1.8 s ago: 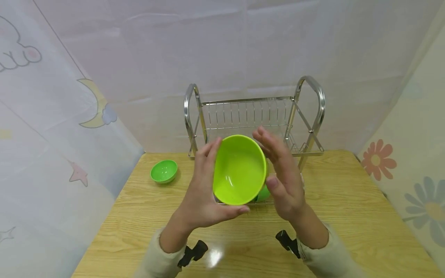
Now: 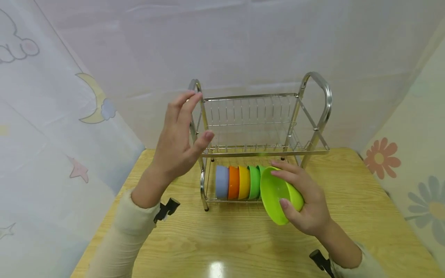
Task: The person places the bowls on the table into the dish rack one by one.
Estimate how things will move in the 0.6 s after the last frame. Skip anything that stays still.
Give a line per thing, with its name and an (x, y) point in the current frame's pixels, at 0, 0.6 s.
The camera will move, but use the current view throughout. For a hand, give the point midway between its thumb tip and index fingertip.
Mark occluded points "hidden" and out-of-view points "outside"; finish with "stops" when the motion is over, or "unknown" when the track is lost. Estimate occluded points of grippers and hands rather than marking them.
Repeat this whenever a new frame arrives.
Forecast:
lime green plastic bowl: (280, 195) (286, 184)
left hand: (211, 112) (204, 86)
right hand: (281, 186) (287, 174)

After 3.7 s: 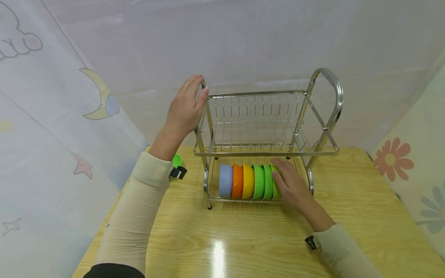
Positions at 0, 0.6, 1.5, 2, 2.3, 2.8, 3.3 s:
right hand: (277, 166) (282, 164) (311, 169) (331, 126) (337, 106) (335, 86) (330, 85)

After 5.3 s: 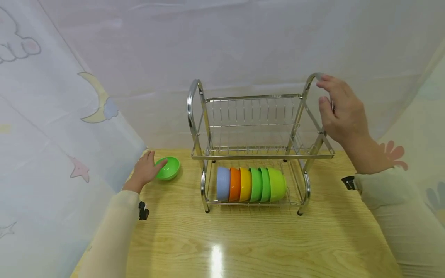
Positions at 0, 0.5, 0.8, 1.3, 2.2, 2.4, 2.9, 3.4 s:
green plastic bowl: (167, 168) (167, 168) (168, 167) (168, 166) (167, 159) (164, 160) (169, 172) (186, 185)
left hand: (163, 155) (168, 164) (169, 166) (170, 168) (168, 158) (166, 159) (172, 172) (192, 186)
right hand: (327, 89) (327, 89) (327, 89) (327, 89) (332, 88) (335, 99) (337, 142) (310, 177)

